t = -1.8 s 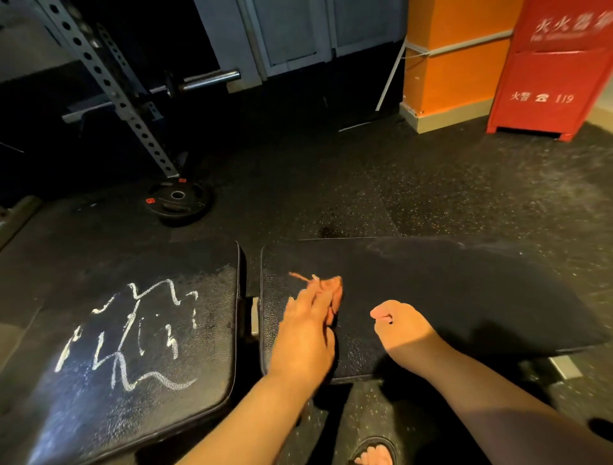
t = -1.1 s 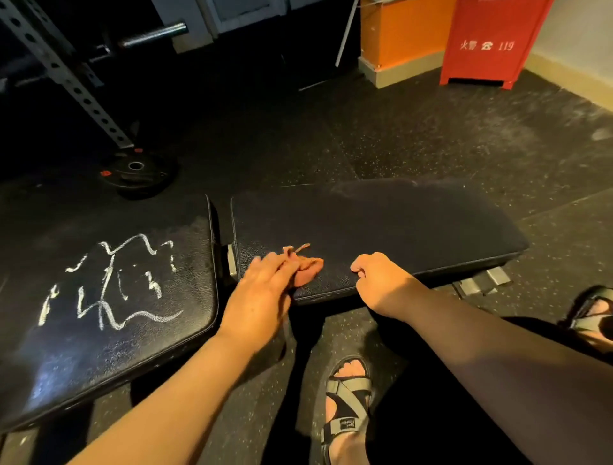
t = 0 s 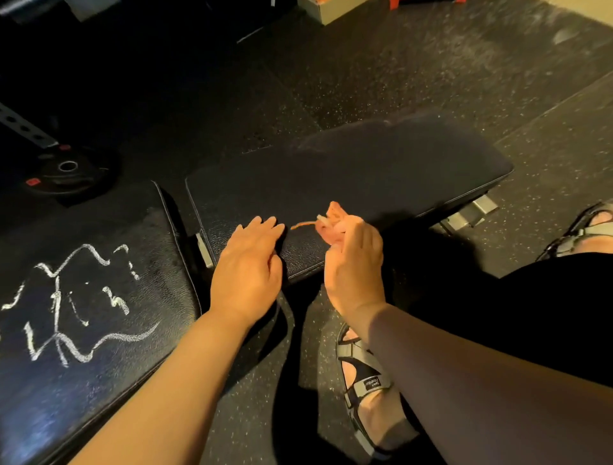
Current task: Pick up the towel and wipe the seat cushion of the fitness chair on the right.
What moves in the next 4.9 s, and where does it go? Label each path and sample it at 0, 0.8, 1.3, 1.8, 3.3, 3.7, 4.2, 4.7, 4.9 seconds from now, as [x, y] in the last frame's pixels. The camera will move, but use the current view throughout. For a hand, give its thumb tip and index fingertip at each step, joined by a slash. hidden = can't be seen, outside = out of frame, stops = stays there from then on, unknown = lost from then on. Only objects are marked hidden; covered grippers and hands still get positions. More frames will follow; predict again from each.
small reddish-orange towel: [334, 227] [369, 227] [297, 278] [312, 273] [335, 263] [348, 251] [341, 250] [359, 236] [361, 239]
left hand: [267, 256]/[278, 226] [299, 238]/[314, 219] [279, 258]/[300, 239] [297, 252]/[316, 234] [323, 246]/[343, 227] [330, 246]/[349, 226] [326, 242]/[347, 222] [338, 237]/[355, 219] [340, 239]/[359, 221]
right hand: [334, 240]/[330, 230] [355, 246]/[376, 211] [312, 264]/[330, 249] [343, 256]/[348, 239] [331, 259]/[360, 252] [341, 256]/[382, 239] [328, 237]/[342, 224] [334, 250]/[365, 237] [352, 223]/[370, 220]

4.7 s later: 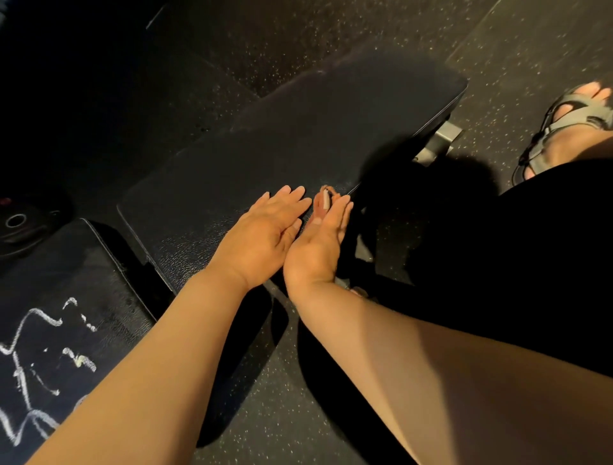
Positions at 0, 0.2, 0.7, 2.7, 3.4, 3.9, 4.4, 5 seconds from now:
small reddish-orange towel: [321, 209] [319, 213] [320, 205] hidden hidden [278, 250] [253, 266] [262, 239]
left hand: [295, 219]/[308, 194] [298, 221]/[313, 194] [310, 208]/[322, 181] [226, 279]/[234, 246] [218, 283]/[231, 251] [277, 289]/[268, 243] [248, 280]/[232, 250] [271, 247]/[257, 226]
right hand: [298, 232]/[328, 208] [303, 201]/[325, 190] [309, 214]/[334, 193] unknown

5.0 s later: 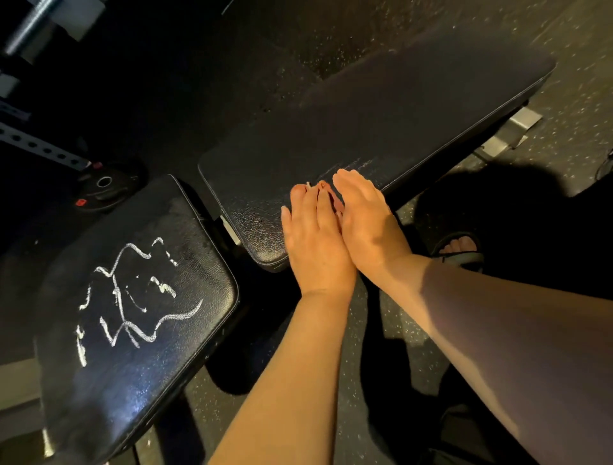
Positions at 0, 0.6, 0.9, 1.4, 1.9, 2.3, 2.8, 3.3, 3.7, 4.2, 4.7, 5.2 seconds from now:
small reddish-orange towel: [324, 203] [282, 227] [296, 214] [305, 215] [320, 195] [340, 177] [336, 180] [336, 183] [313, 193] [285, 238] [292, 245] [300, 252]
left hand: [332, 211]/[320, 191] [280, 237]/[277, 219] [304, 225]/[296, 209] [308, 230]/[299, 208] [319, 213]/[309, 186] [345, 189]/[337, 166] [324, 176]/[325, 155] [318, 187]/[327, 159] [340, 211]/[325, 191] [289, 241]/[254, 246] unknown
right hand: [328, 195]/[324, 170] [338, 223]/[320, 193] [336, 216]/[323, 194] [338, 208]/[328, 189] [363, 186]/[346, 171] [371, 177]/[360, 156] [363, 176]/[354, 159] [370, 165]/[356, 161] [333, 192]/[318, 199] [300, 214]/[270, 216] [305, 224]/[276, 225] [315, 221]/[284, 225]

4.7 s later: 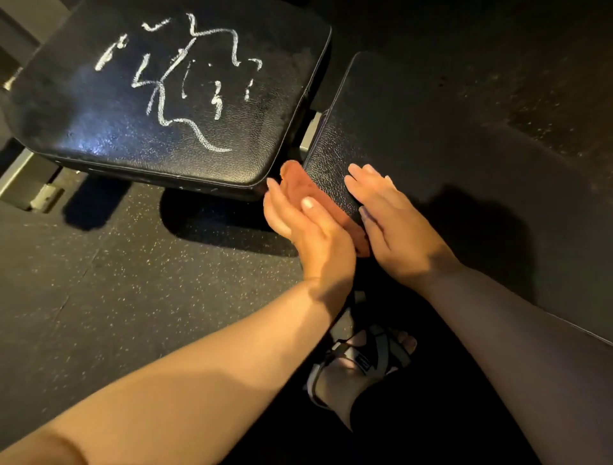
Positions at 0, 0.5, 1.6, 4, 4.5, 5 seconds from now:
small reddish-orange towel: [338, 209] [336, 222] [332, 220] hidden hidden [441, 274]
right hand: [365, 209]/[346, 180] [373, 217]/[351, 188] [369, 213]/[349, 186] [476, 266]/[462, 232] [472, 258]/[462, 221] [512, 278]/[490, 259]

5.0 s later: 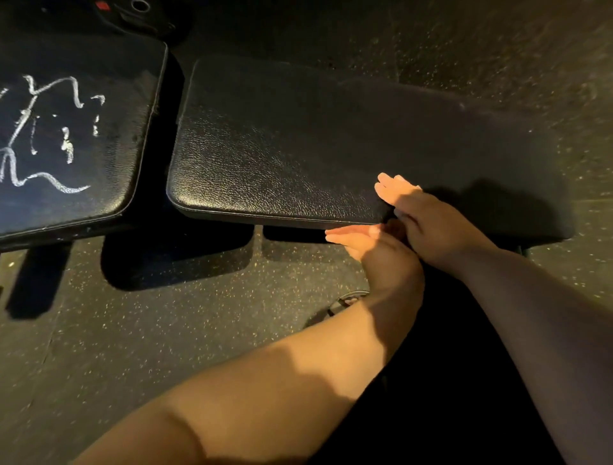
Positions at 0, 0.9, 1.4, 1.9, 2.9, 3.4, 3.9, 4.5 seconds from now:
small reddish-orange towel: [356, 232] [251, 181] [257, 153] [332, 161] [401, 155] [398, 160] [384, 172] [353, 161]
left hand: [363, 237]/[342, 227] [288, 204]/[291, 176] [283, 186]/[280, 140] [333, 201]/[340, 193] [306, 167]/[328, 149] [303, 169]/[328, 150] [263, 172]/[296, 153] [286, 175]/[307, 152]
right hand: [400, 210]/[382, 200] [355, 205]/[339, 173] [344, 193]/[342, 161] [360, 197]/[369, 160] [403, 169]/[407, 145] [392, 184]/[412, 149] [373, 201]/[388, 148] [342, 189]/[354, 140]

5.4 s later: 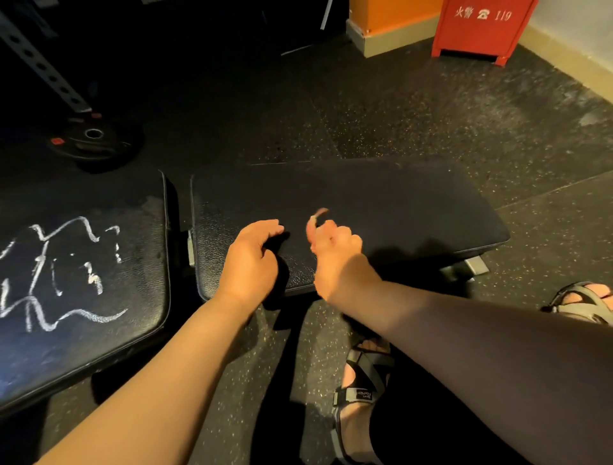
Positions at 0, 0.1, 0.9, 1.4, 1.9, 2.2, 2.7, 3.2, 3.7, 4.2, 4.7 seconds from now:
small reddish-orange towel: [322, 236] [279, 251] [327, 213] [318, 184] [289, 164] [302, 159] [308, 174] [319, 167] [313, 165] [291, 164] [330, 169]
left hand: [258, 254]/[280, 225] [257, 255]/[271, 229] [266, 255]/[276, 230] [290, 208]/[289, 188] [284, 197]/[280, 180] [284, 195]/[282, 178] [286, 195]/[281, 180] [286, 194]/[282, 176] [287, 193]/[281, 174] [286, 194]/[282, 176] [287, 196]/[280, 179]
right hand: [320, 265]/[321, 219] [290, 290]/[270, 240] [330, 223]/[318, 206] [322, 196]/[305, 183] [306, 172]/[285, 151] [305, 171]/[289, 150] [301, 177]/[291, 163] [330, 148]/[333, 155] [317, 166]/[315, 166] [296, 178]/[282, 174] [339, 179]/[319, 169]

